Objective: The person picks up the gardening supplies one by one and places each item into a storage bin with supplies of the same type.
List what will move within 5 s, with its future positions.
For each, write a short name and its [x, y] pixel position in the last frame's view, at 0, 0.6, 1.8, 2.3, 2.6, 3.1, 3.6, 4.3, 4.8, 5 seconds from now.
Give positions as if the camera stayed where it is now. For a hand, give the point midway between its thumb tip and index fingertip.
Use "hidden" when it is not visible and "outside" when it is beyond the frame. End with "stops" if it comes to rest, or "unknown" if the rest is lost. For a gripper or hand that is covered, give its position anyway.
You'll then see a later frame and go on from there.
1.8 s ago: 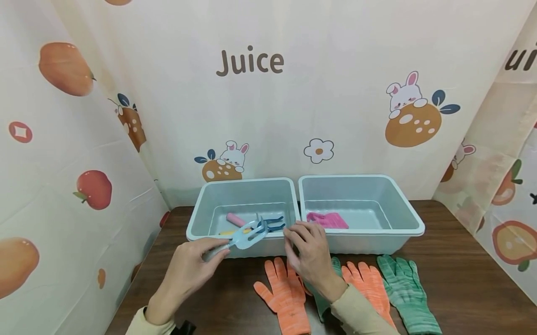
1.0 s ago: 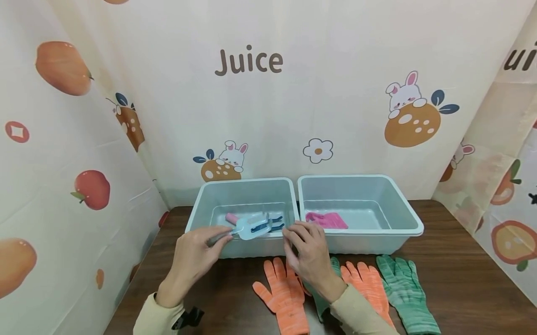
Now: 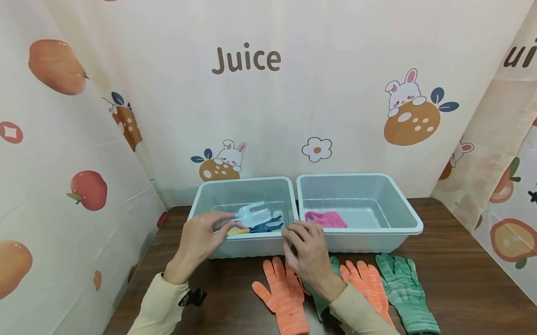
light blue garden fork with gray handle: [243, 217] [245, 215] [248, 212] [249, 214] [250, 216] [254, 221] [257, 230] stops
left hand: [235, 222] [237, 219] [242, 213] [242, 215] [243, 216] [244, 219] [244, 213] [244, 211] [245, 219] [253, 225]

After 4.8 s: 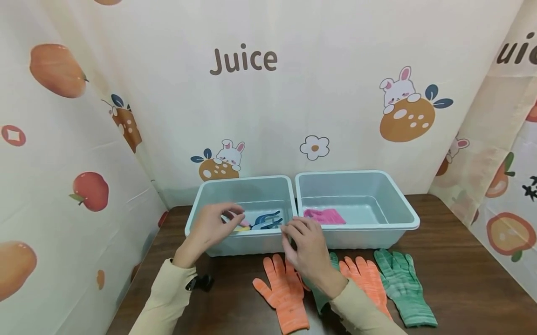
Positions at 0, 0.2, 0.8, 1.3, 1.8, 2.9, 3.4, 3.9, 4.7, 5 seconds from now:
left hand: [244, 217] [252, 223] [261, 238] [262, 251] [268, 258] [277, 276] [283, 280] [285, 289] stops
right hand: [281, 234] [282, 236] [297, 242] [318, 246] [339, 243] [388, 224] [397, 223] [398, 223] [396, 228] [397, 229]

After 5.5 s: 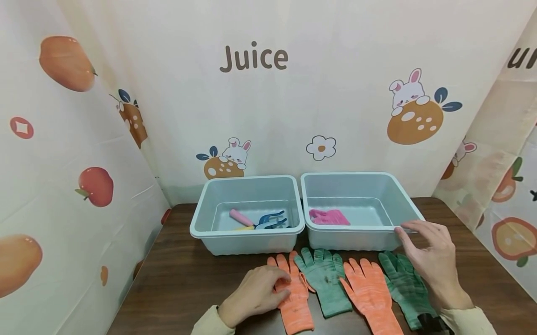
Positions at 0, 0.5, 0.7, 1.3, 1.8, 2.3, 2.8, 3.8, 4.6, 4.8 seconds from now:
orange knit glove: [292, 290] [292, 290] [291, 291] [291, 293] [292, 294] [293, 294] [296, 294] [304, 290] [313, 285] [317, 283]
left hand: [291, 292] [289, 294] [290, 295] [289, 300] [289, 300] [289, 298] [292, 295] [296, 289] [305, 281] [307, 278]

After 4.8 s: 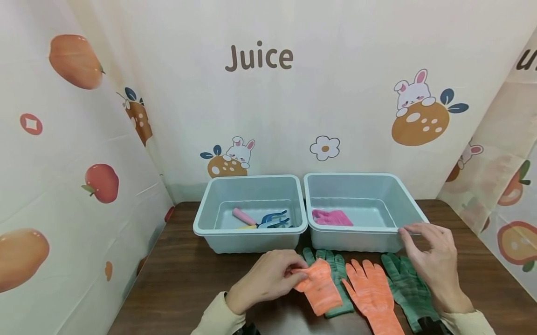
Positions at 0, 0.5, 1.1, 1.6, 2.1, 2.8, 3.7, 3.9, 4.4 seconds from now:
orange knit glove: [319, 283] [322, 274] [327, 271] [328, 270] [331, 264] [332, 258] [336, 250] [337, 247] [335, 241]
left hand: [309, 278] [312, 270] [316, 264] [318, 261] [321, 258] [321, 250] [323, 243] [324, 240] [323, 234]

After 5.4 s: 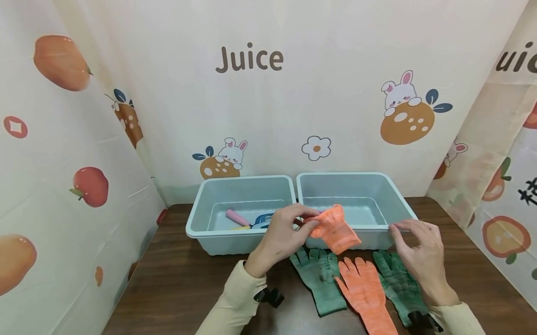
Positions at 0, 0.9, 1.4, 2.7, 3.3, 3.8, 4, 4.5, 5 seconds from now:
orange knit glove: [335, 228] [336, 213] [335, 205] [338, 197] [347, 196] [349, 194] [348, 191] [346, 198] [333, 210]
left hand: [321, 222] [323, 209] [324, 203] [329, 194] [338, 193] [341, 191] [341, 189] [339, 192] [343, 197]

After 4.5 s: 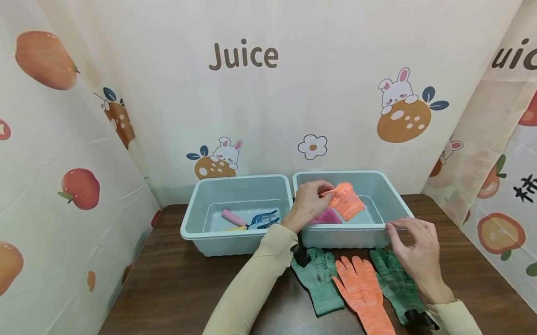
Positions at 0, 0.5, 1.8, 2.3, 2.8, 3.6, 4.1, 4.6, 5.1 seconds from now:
orange knit glove: [345, 201] [332, 215] stops
left hand: [336, 192] [340, 197] [349, 205] [344, 210] [342, 214] [339, 225] [339, 231] [339, 238] [341, 246]

